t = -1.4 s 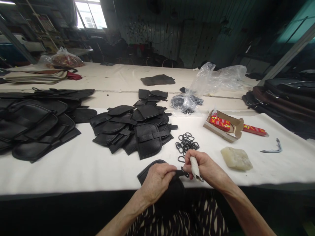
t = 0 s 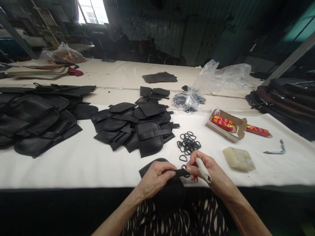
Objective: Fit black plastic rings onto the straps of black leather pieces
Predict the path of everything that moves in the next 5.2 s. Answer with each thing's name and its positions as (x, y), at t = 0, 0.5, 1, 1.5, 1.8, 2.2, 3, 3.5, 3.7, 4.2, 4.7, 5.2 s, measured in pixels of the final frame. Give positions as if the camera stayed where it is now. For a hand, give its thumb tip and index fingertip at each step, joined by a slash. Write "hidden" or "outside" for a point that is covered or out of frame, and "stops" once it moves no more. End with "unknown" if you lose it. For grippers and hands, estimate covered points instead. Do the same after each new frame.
white-handled awl: (203, 170) (200, 171) (188, 175) (184, 181) (184, 181) (180, 182) (175, 220) (183, 216) (183, 199) (181, 195) (182, 194) (181, 196)
black leather piece with strap: (166, 186) (166, 186) (167, 186) (165, 186) (164, 188) (163, 188) (167, 183) (167, 179) (167, 181) stops
black plastic D-ring: (186, 172) (183, 172) (174, 172) (171, 168) (170, 170) (170, 172) (161, 196) hidden hidden hidden hidden hidden
left hand: (174, 173)/(179, 178) (174, 173)/(178, 178) (172, 174)/(178, 178) (174, 169)/(177, 172) (173, 170)/(176, 175) (173, 173)/(175, 178) (166, 178)/(170, 186) (169, 177)/(173, 183) (170, 178)/(173, 188) (162, 184)/(162, 181) (162, 188)/(164, 184) (171, 183)/(174, 196)
right hand: (185, 166)/(193, 166) (184, 168)/(192, 168) (178, 169)/(184, 169) (175, 172)/(181, 173) (176, 172)/(181, 173) (175, 172)/(179, 172) (171, 214)/(162, 227) (179, 198)/(175, 203) (175, 187)/(177, 188) stops

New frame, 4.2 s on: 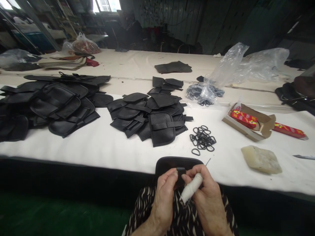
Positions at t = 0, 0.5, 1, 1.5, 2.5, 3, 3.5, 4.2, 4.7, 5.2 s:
white-handled awl: (193, 186) (194, 184) (193, 187) (192, 187) (193, 188) (192, 189) (202, 199) (206, 178) (205, 181) (201, 172)
black leather piece with strap: (180, 170) (179, 172) (179, 172) (179, 172) (180, 171) (181, 168) (183, 169) (184, 169) (185, 168) (181, 162)
left hand: (174, 173)/(173, 170) (174, 177)/(175, 173) (183, 173)/(186, 186) (180, 173)/(182, 186) (184, 172)/(187, 184) (184, 171)/(185, 182) (185, 170)/(188, 180) (186, 171)/(189, 178) (188, 168)/(192, 180) (183, 161)/(185, 168)
right hand: (185, 176)/(189, 179) (186, 174)/(192, 179) (187, 176)/(192, 180) (187, 176)/(190, 183) (187, 177)/(191, 183) (187, 174)/(191, 182) (195, 182)/(198, 190) (202, 165)/(204, 170) (202, 168)/(201, 165) (197, 157)/(197, 159)

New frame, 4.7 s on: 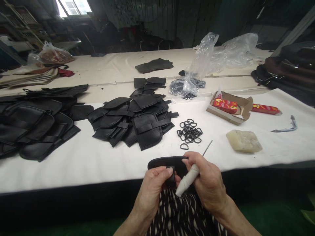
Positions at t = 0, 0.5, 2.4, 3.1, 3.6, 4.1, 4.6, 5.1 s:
white-handled awl: (190, 178) (186, 168) (271, 137) (253, 171) (222, 167) (213, 168) (207, 197) (215, 202)
black leather piece with strap: (170, 168) (167, 162) (185, 156) (184, 158) (181, 157) stops
left hand: (174, 167)/(179, 179) (169, 161)/(172, 168) (180, 160)/(180, 159) (179, 158)/(184, 161) (178, 159)/(185, 162) (177, 158)/(184, 162) (178, 157)/(182, 162) (176, 156)/(179, 161)
right hand: (186, 164)/(184, 162) (182, 154)/(182, 157) (254, 130)/(258, 142) (227, 159)/(227, 170) (201, 157)/(200, 167) (194, 159)/(194, 168) (192, 176)/(190, 187) (202, 188)/(200, 200)

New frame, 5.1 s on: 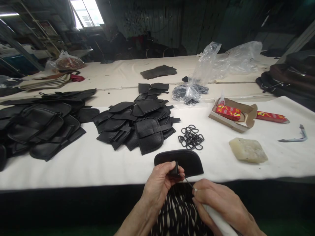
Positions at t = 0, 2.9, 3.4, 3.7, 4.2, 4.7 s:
white-handled awl: (214, 214) (267, 208) (281, 201) (251, 193) (192, 168) (184, 158)
black leather piece with strap: (179, 163) (29, 102) stops
black leather piece with strap: (149, 135) (149, 135) (149, 135) (149, 135) (148, 135) (150, 151)
right hand: (202, 198)/(199, 210) (233, 193)/(235, 187) (266, 187)/(247, 184) (239, 184)/(232, 177) (193, 160)/(187, 158) (189, 154)/(182, 155)

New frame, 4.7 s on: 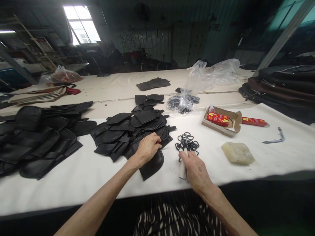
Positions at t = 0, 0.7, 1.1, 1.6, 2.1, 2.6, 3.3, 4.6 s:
white-handled awl: (183, 165) (194, 170) (188, 172) (180, 181) (182, 180) (187, 176) (182, 192) (185, 200)
black leather piece with strap: (150, 161) (169, 188) (167, 188) (165, 189) (167, 189) (168, 191) (164, 180) (168, 183)
black plastic D-ring: (183, 160) (185, 161) (179, 157) (172, 165) (171, 165) (171, 168) hidden hidden
left hand: (160, 145)/(160, 146) (172, 166)/(172, 173) (172, 166)/(171, 174) (171, 168)/(170, 175) (171, 170)/(171, 162) (171, 168)/(171, 166) (165, 170)/(174, 182) (174, 186)/(179, 194)
right hand: (187, 161)/(181, 162) (191, 163)/(189, 166) (187, 161)/(181, 161) (177, 171)/(173, 175) (177, 171)/(176, 175) (175, 167)/(180, 169) (171, 177)/(173, 184) (177, 189)/(181, 194)

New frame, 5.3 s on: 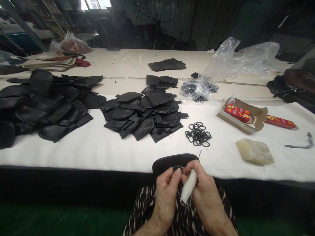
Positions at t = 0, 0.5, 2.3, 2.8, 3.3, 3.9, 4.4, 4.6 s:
white-handled awl: (190, 184) (190, 185) (314, 162) (291, 150) (312, 182) (227, 169) (220, 170) (221, 176)
black leather piece with strap: (176, 167) (176, 165) hidden hidden (183, 159) stops
right hand: (184, 174)/(187, 179) (184, 172)/(188, 180) (292, 146)/(289, 161) (273, 141)/(274, 153) (284, 164)/(279, 174) (213, 157)/(208, 169) (204, 159)/(202, 171) (201, 165)/(202, 174)

